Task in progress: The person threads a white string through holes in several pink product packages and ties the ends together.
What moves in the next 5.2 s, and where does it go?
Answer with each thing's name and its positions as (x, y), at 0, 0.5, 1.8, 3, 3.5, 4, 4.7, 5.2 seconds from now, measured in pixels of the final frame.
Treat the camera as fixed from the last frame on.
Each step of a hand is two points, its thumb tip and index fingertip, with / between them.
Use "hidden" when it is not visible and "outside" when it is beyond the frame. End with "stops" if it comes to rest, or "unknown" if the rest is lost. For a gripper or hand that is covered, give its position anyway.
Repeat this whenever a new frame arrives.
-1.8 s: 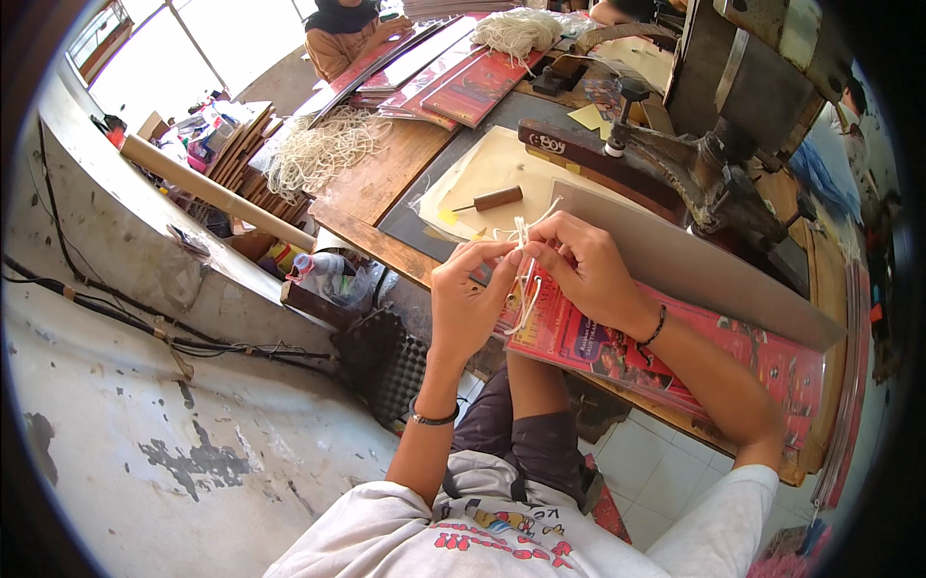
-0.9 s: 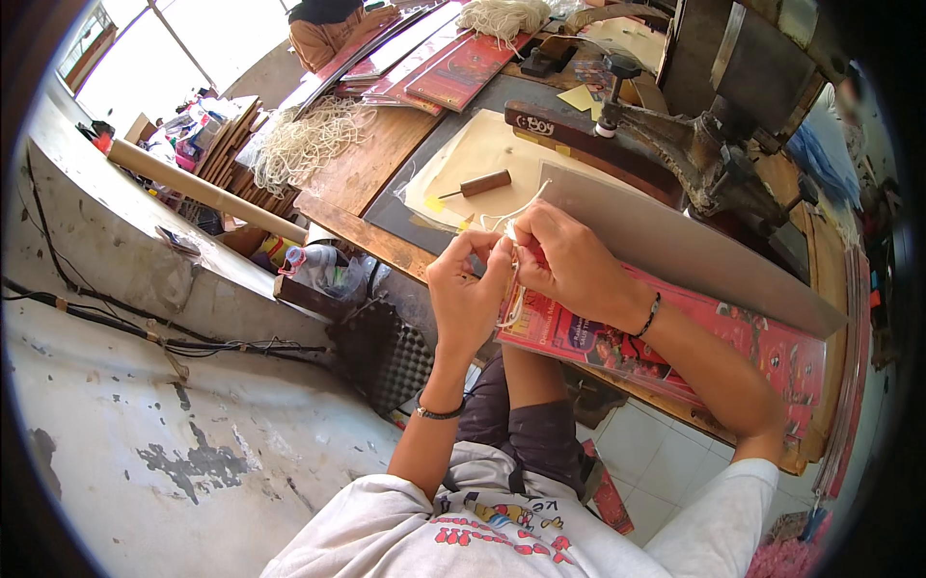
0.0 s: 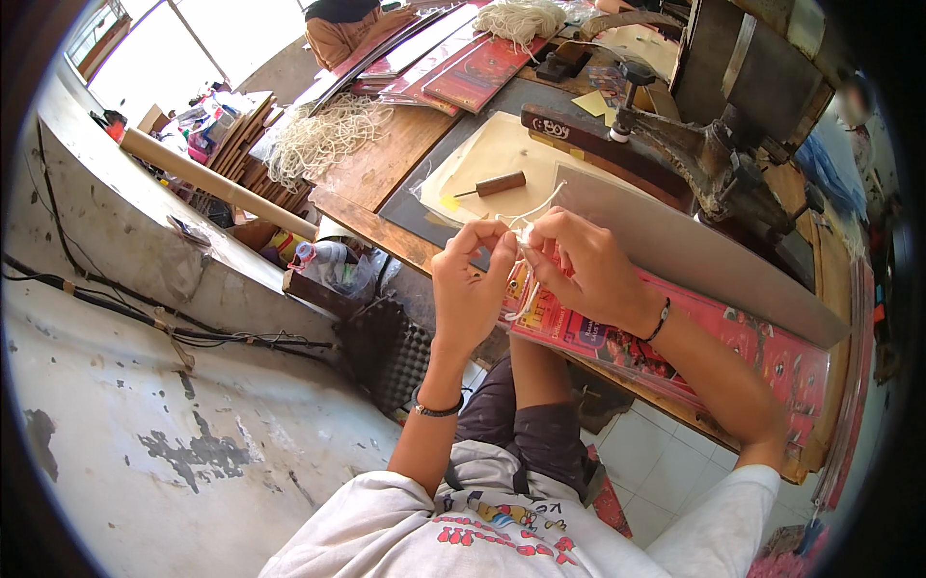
white string: (524, 267) (525, 260) (536, 253) (529, 266) (529, 263) (524, 271) (518, 269) (526, 263)
left hand: (512, 241)/(508, 236) (506, 233)/(501, 232) (527, 240)/(530, 221) (512, 245)/(516, 237) (518, 247)/(522, 242) (514, 244)/(509, 236) (510, 235)/(513, 227) (518, 240)/(521, 231)
right hand: (530, 259)/(537, 241) (533, 238)/(544, 230) (544, 223)/(548, 212) (543, 225)/(546, 214) (537, 227)/(544, 221) (528, 244)/(527, 232) (530, 251)/(522, 236) (535, 241)/(527, 221)

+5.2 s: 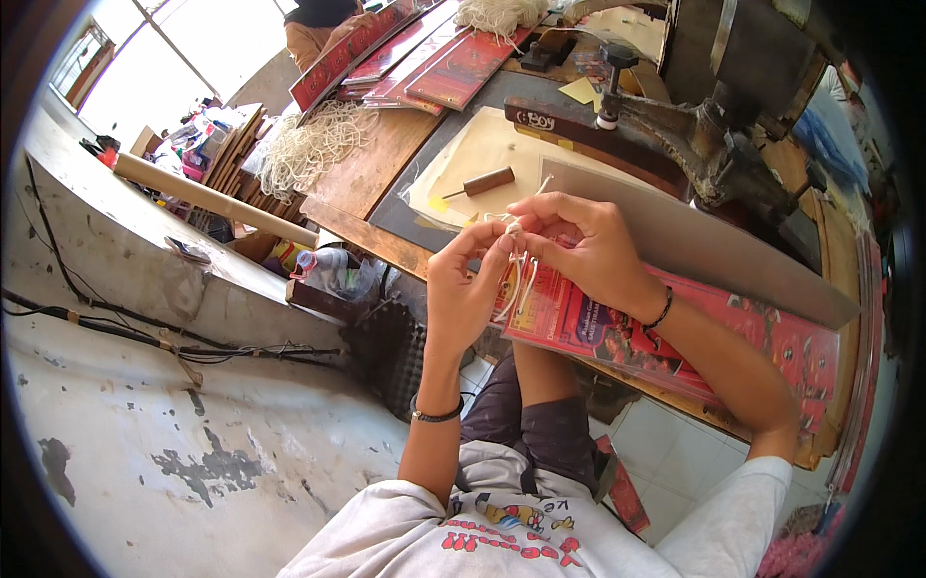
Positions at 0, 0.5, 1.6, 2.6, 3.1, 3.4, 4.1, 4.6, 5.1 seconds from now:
white string: (517, 260) (525, 262) (523, 268) (522, 260) (523, 260) (523, 260) (519, 271) (515, 286) (520, 287)
left hand: (507, 238)/(510, 228) (510, 238)/(505, 225) (512, 243)/(504, 229) (508, 232)/(501, 223) (512, 234)/(505, 224) (515, 240)/(512, 223) (504, 246)/(507, 222) (501, 268)/(505, 254) (504, 271)/(502, 258)
right hand: (523, 238)/(514, 218) (526, 234)/(529, 227) (529, 244)/(522, 234) (527, 237)/(527, 228) (525, 233)/(521, 222) (528, 230)/(522, 220) (524, 252)/(528, 243) (523, 269)/(526, 259) (525, 266)/(523, 256)

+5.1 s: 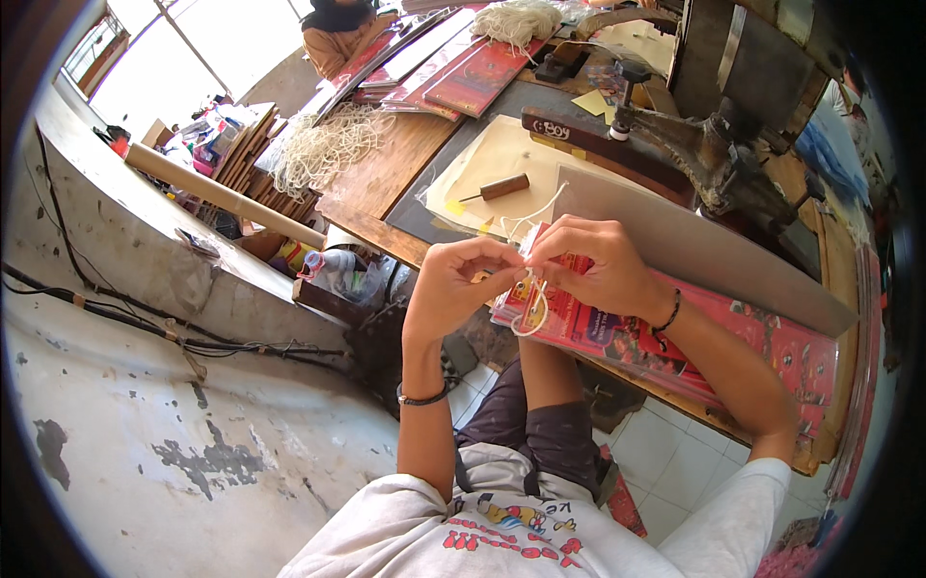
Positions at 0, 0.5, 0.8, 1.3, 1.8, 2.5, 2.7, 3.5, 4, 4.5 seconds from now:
white string: (532, 289) (531, 285) (534, 280) (530, 285) (531, 293) (531, 289) (528, 289) (528, 267) stops
left hand: (516, 274)/(515, 261) (519, 273)/(515, 256) (527, 265)/(524, 255) (517, 266)/(522, 247) (516, 275)/(513, 262) (518, 270)/(516, 254) (516, 261)/(510, 247) (509, 241)/(504, 225) (504, 247)/(503, 233) (504, 253)/(501, 244)

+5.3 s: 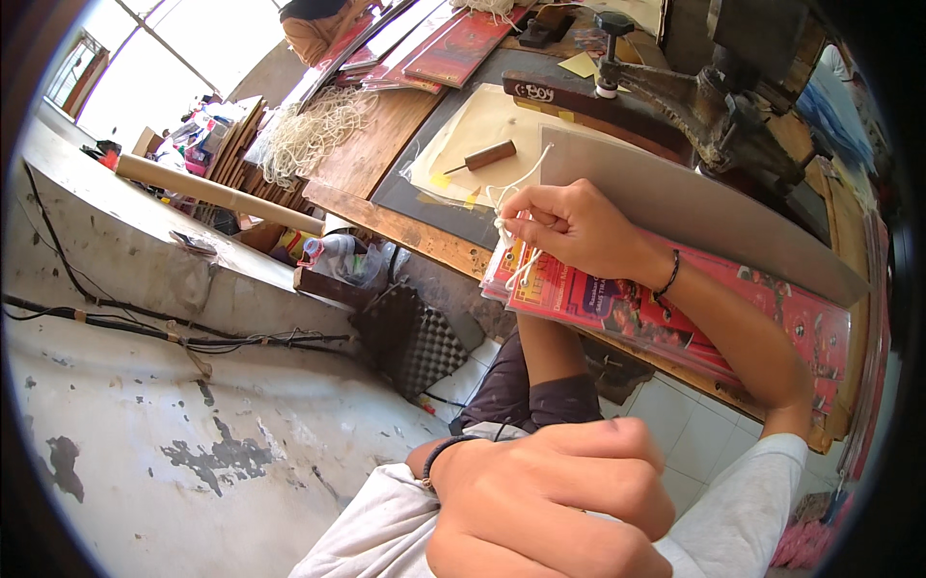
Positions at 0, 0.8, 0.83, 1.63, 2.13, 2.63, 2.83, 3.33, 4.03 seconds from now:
pink product package with grey back: (671, 308) (671, 308) (671, 308) (671, 308) (671, 308) (692, 311) (697, 313) (716, 220) (715, 220)
white string: (515, 251) (497, 235) (492, 234) (525, 261) (526, 219) (559, 293) (579, 277) (533, 135) (571, 139)
left hand: outside (561, 251)/(492, 171) (544, 236)/(493, 178) (502, 249)/(488, 252) (461, 206)/(462, 218) (547, 313)/(553, 247) (553, 320)/(571, 267) (556, 145)/(544, 132) (574, 139)/(579, 113)
right hand: (512, 227)/(511, 222) (515, 227)/(512, 218) (514, 227)/(512, 218) (514, 242)/(519, 233) (550, 245)/(545, 196) (733, 395)/(762, 314) (742, 387)/(762, 319) (840, 321)/(854, 290) (829, 307)/(855, 271)

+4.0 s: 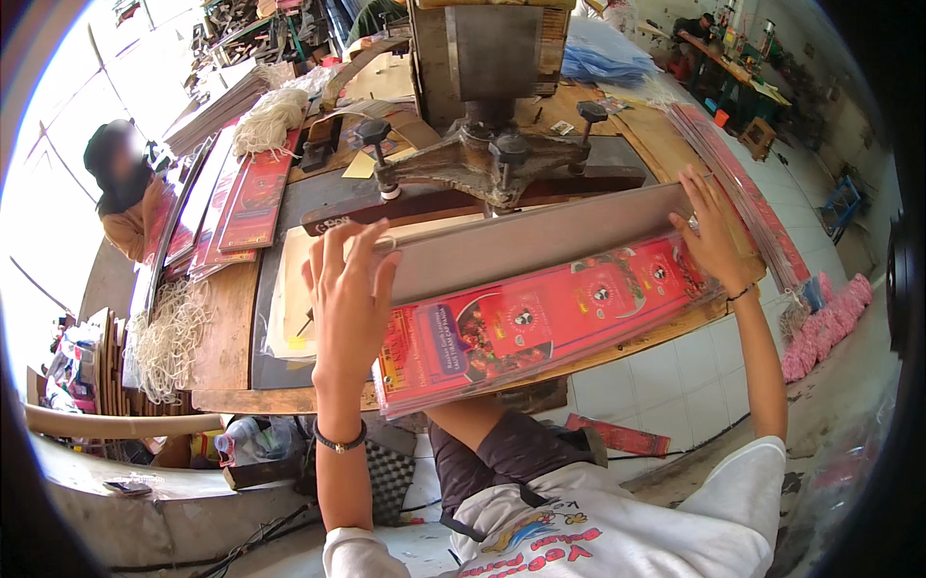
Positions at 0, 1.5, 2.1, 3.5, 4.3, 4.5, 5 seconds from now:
white string: (385, 246) (365, 248) stops
left hand: (387, 255)/(381, 230) (591, 479)/(633, 487) (573, 539)/(560, 568) (545, 542)/(534, 553) (230, 332)/(218, 326) (247, 323)/(199, 299) (233, 317)/(209, 299)
right hand: (677, 216)/(683, 173) (637, 279)/(634, 280) (641, 281)/(637, 281) (648, 276)/(643, 276) (649, 275)/(643, 275) (648, 274)/(643, 273) (657, 269)/(650, 270)

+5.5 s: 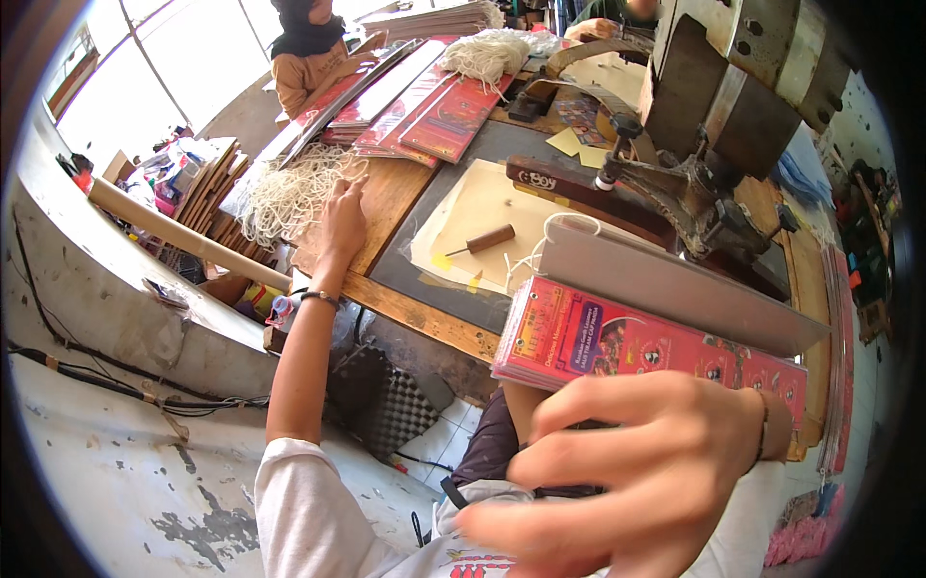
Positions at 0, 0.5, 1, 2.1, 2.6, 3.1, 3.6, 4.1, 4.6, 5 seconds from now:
white string: (336, 176) (331, 194) (646, 400) (561, 419) (556, 471) (626, 495) (781, 390) (666, 320) (664, 297) (659, 300)
pink product package with grey back: (651, 350) (651, 350) (651, 350) (651, 350) (651, 350) (651, 350) (692, 355) (672, 360) (669, 356) (677, 357)
left hand: (355, 196)/(363, 177) (391, 225)/(398, 218) (614, 379)/(615, 366) (545, 438)/(539, 389) (446, 415)/(471, 427) (493, 424)/(502, 422) (532, 326)/(534, 285) (527, 340)/(519, 298) (528, 337)/(509, 287) (523, 359)/(510, 293)
right hand: (518, 553)/(490, 550) (624, 406)/(614, 385) (684, 471)/(680, 465) (612, 438)/(604, 426) (628, 502)/(621, 504) (765, 518)/(742, 532) (624, 377)/(624, 358) (547, 335)/(545, 307) (549, 326)/(545, 313) (540, 341)/(537, 327)

